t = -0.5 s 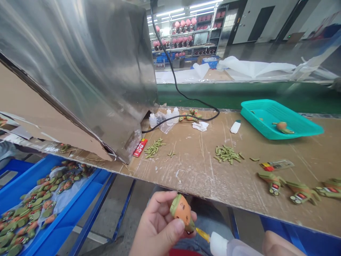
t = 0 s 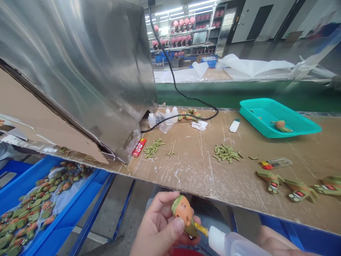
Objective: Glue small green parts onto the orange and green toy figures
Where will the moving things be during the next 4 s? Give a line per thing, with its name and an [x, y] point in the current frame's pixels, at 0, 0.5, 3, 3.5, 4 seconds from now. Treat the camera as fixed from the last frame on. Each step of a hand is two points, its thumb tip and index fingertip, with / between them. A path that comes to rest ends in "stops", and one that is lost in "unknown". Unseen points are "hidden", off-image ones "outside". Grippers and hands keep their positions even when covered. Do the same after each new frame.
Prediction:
translucent glue bottle with yellow nozzle: hidden [239, 215] [198, 171] stops
orange and green toy figure: [184, 214] [178, 203] [188, 227] [183, 219] [180, 211]
left hand: [183, 219]/[179, 197] [180, 202]/[172, 188] [197, 252]/[180, 213] unknown

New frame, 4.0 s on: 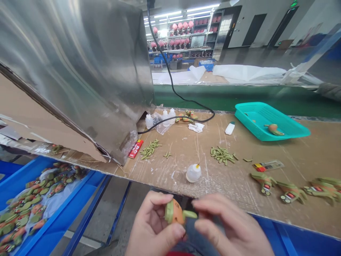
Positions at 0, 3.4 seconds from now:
translucent glue bottle with yellow nozzle: [193, 173] [214, 191]
orange and green toy figure: [175, 214] [165, 212]
small green toy limb: [190, 214] [177, 203]
left hand: [181, 228]/[170, 201] [162, 207]/[161, 194]

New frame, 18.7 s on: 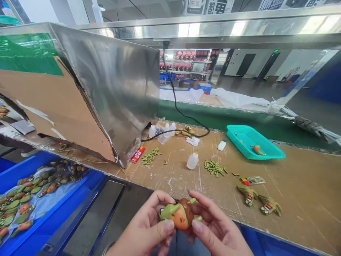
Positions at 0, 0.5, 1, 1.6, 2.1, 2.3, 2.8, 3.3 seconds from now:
orange and green toy figure: [180, 214] [180, 217] [186, 210] [190, 214] [183, 211] [181, 210] [177, 207] [173, 203]
left hand: [174, 221]/[173, 208] [177, 228]/[178, 206] [183, 228]/[179, 206] [189, 235]/[187, 219] [182, 211]/[176, 198] [180, 209]/[175, 197] [177, 205]/[175, 193] [171, 199]/[169, 184]

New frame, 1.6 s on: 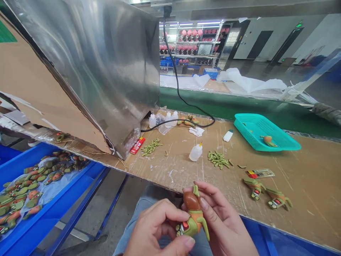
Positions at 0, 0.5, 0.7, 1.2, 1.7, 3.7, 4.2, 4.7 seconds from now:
orange and green toy figure: [192, 214] [185, 210] [182, 208] [177, 204] [173, 199] hidden [144, 176] [150, 178]
left hand: [190, 240]/[189, 221] [184, 214]/[176, 197] [181, 210]/[176, 195] [177, 203]/[175, 190] [170, 196]/[169, 179] unknown
right hand: [201, 197]/[196, 184] [196, 208]/[191, 198] [192, 209]/[186, 201] [188, 208]/[184, 202] [183, 203]/[176, 202] unknown

